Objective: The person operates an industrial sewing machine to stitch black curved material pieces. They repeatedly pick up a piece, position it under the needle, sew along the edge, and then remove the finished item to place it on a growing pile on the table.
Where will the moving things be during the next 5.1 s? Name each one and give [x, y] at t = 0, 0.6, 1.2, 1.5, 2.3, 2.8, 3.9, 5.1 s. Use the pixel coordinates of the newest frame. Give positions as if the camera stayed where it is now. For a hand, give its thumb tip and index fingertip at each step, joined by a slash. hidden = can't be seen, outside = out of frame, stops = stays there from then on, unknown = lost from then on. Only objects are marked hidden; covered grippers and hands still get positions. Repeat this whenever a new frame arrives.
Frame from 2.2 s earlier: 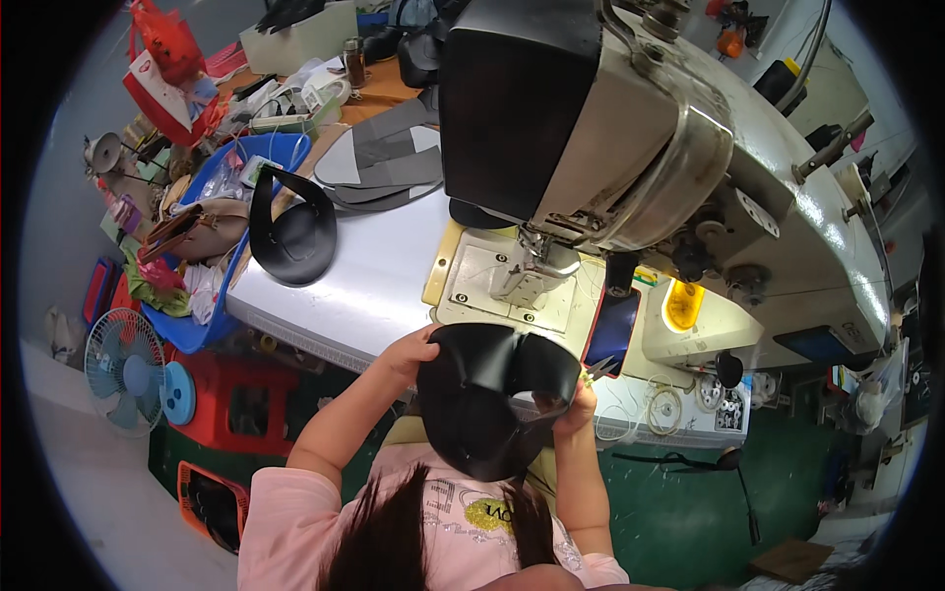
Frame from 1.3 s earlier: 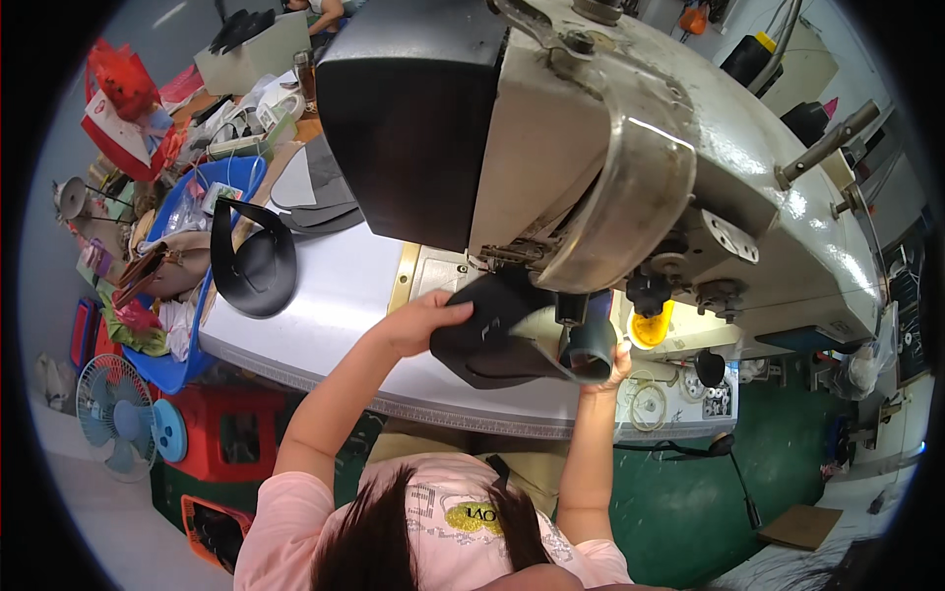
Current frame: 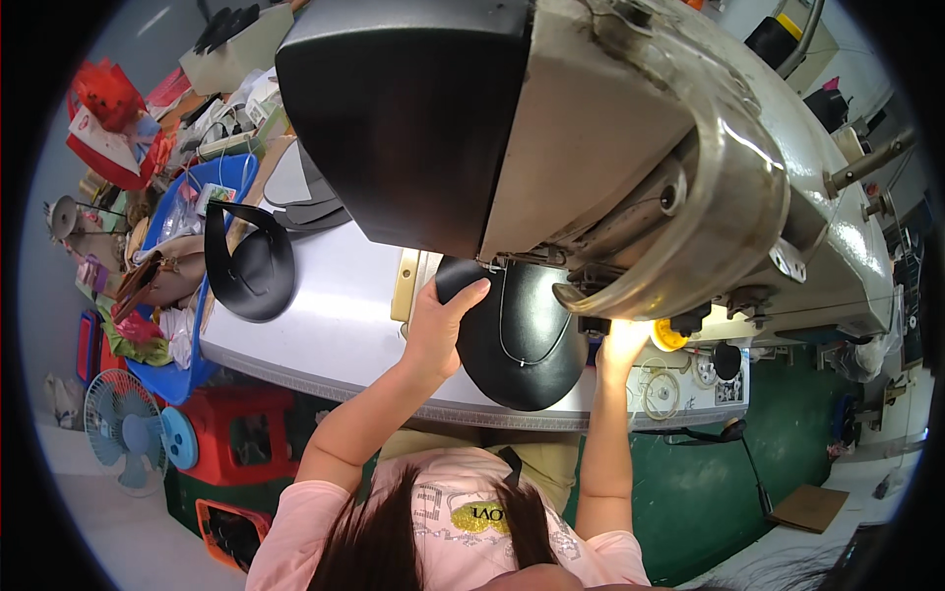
black curved leather shoe upper: [517, 334] [516, 334] [523, 331] [520, 320] [525, 305] [527, 298] [535, 317] [515, 317]
left hand: [484, 278]/[478, 267] [488, 279]/[480, 264] [498, 327]/[494, 308] [496, 318]/[494, 310] [500, 302]/[493, 302] [495, 290]/[491, 285] [536, 312]/[526, 301] [499, 346]/[494, 307]
right hand: [621, 300]/[629, 291] [570, 299]/[589, 284] [610, 332]/[602, 310] [614, 313]/[610, 294] [631, 298]/[616, 288] [616, 317]/[606, 303] [511, 374]/[499, 383] [638, 282]/[634, 266]

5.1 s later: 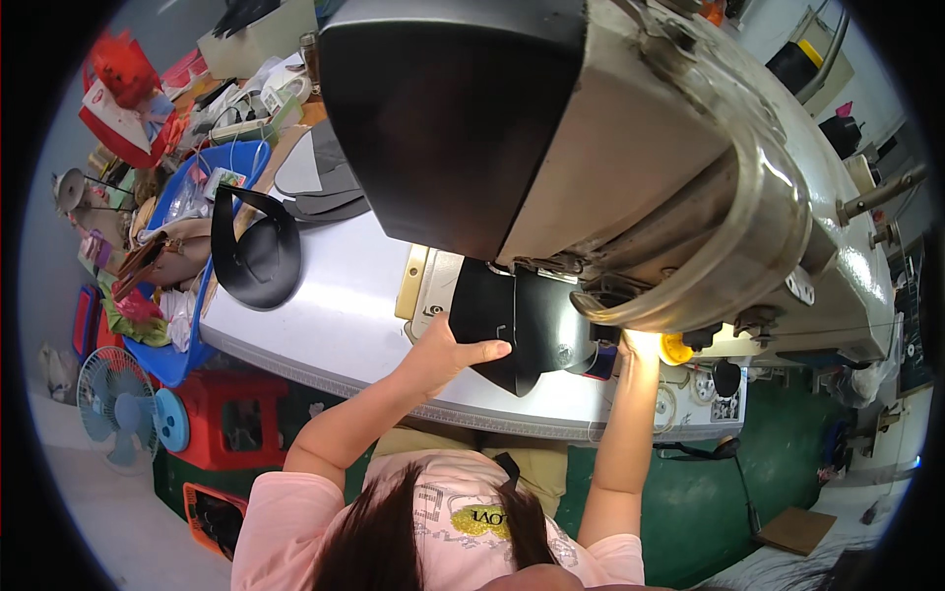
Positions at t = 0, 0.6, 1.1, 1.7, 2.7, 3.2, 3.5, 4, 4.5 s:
black curved leather shoe upper: [520, 322] [518, 310] [518, 304] [511, 311] [491, 416] [446, 388] [422, 366] [392, 349] [436, 183]
small thread snips: hidden hidden hidden hidden [551, 378] [543, 368] [491, 356] [486, 347] [498, 374]
left hand: [504, 350]/[500, 311] [505, 280]/[503, 247] [480, 284]/[481, 275] [498, 259]/[503, 257] [445, 392]/[450, 382] [379, 374]/[389, 365] [376, 317]/[359, 332] [368, 333]/[363, 305] [420, 187]/[425, 183]
right hand: [643, 295]/[640, 279] [652, 276]/[652, 267] [638, 281]/[628, 271] [655, 300]/[627, 296] [541, 386]/[551, 378] [501, 375]/[496, 366] [481, 354]/[487, 357] [461, 342]/[463, 352] [487, 366]/[489, 363]

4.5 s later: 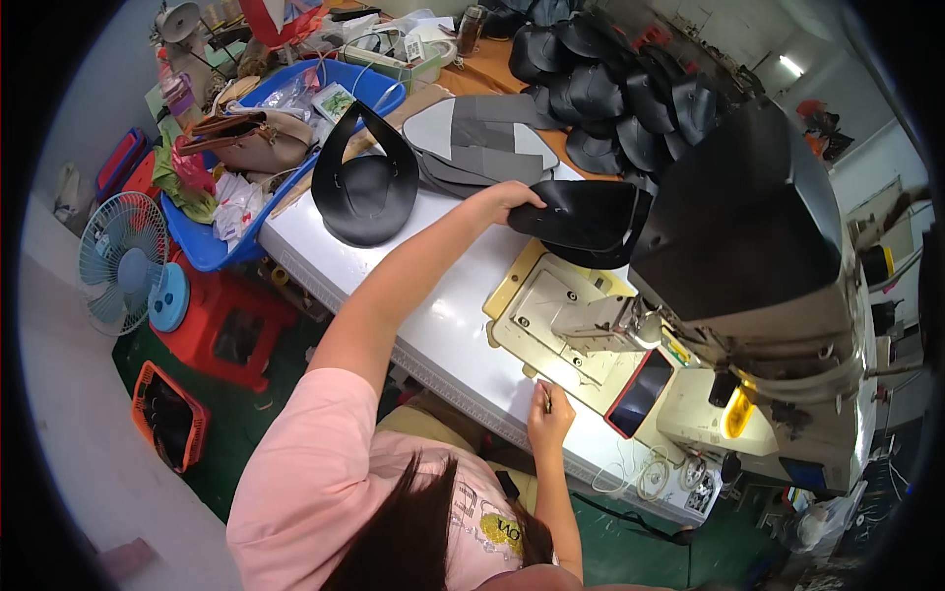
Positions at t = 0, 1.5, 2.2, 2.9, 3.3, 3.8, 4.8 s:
black curved leather shoe upper: [583, 216] [595, 263] stops
black curved leather shoe upper: [365, 183] [368, 177] [504, 430] [547, 449] [542, 433] [586, 423] [599, 373]
small thread snips: [546, 399] [538, 395] [548, 415] [635, 445] [623, 428] [639, 424] hidden
left hand: [543, 205]/[546, 203] [324, 183]/[331, 177] [479, 371]/[492, 343] [546, 403]/[555, 387] [510, 352]/[535, 361] [556, 408]/[559, 401] [620, 284]/[621, 281]
right hand: [539, 388]/[542, 386] [532, 390]/[537, 386] [534, 413]/[543, 402] [619, 448]/[601, 413] [612, 431]/[602, 419] [652, 433]/[611, 419] [661, 346]/[666, 332]

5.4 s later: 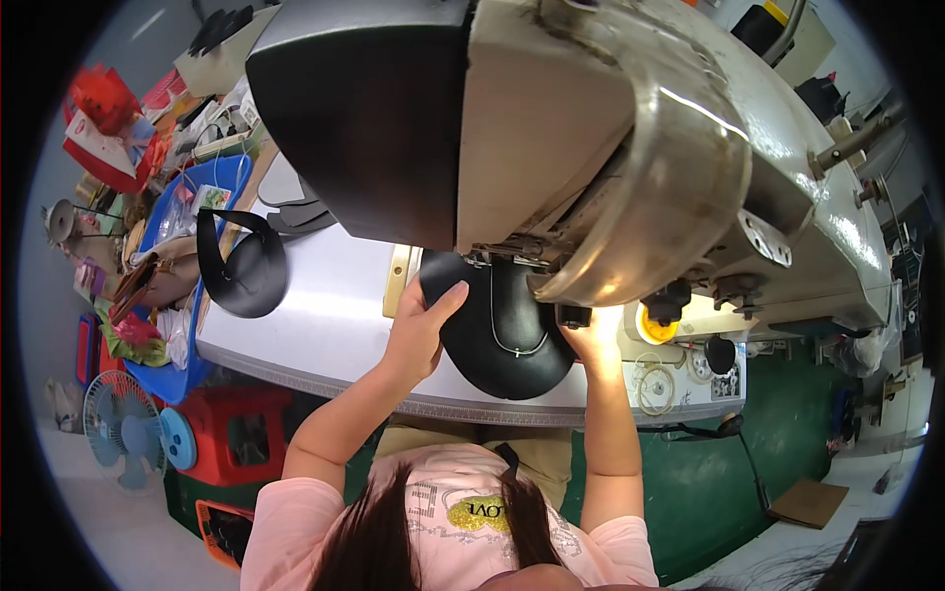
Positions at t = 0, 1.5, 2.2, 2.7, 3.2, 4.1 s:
black curved leather shoe upper: [502, 325] [504, 314] [502, 296] stops
left hand: [464, 287]/[461, 268] [484, 323]/[465, 338] [484, 297]/[481, 294] [446, 273]/[445, 276] [417, 271]/[421, 280] [460, 276]/[461, 279]
right hand: [555, 298]/[555, 284] [610, 307]/[602, 297] [626, 289]/[613, 277] [594, 333]/[598, 333] [850, 317]/[859, 318] [594, 251]/[573, 257]

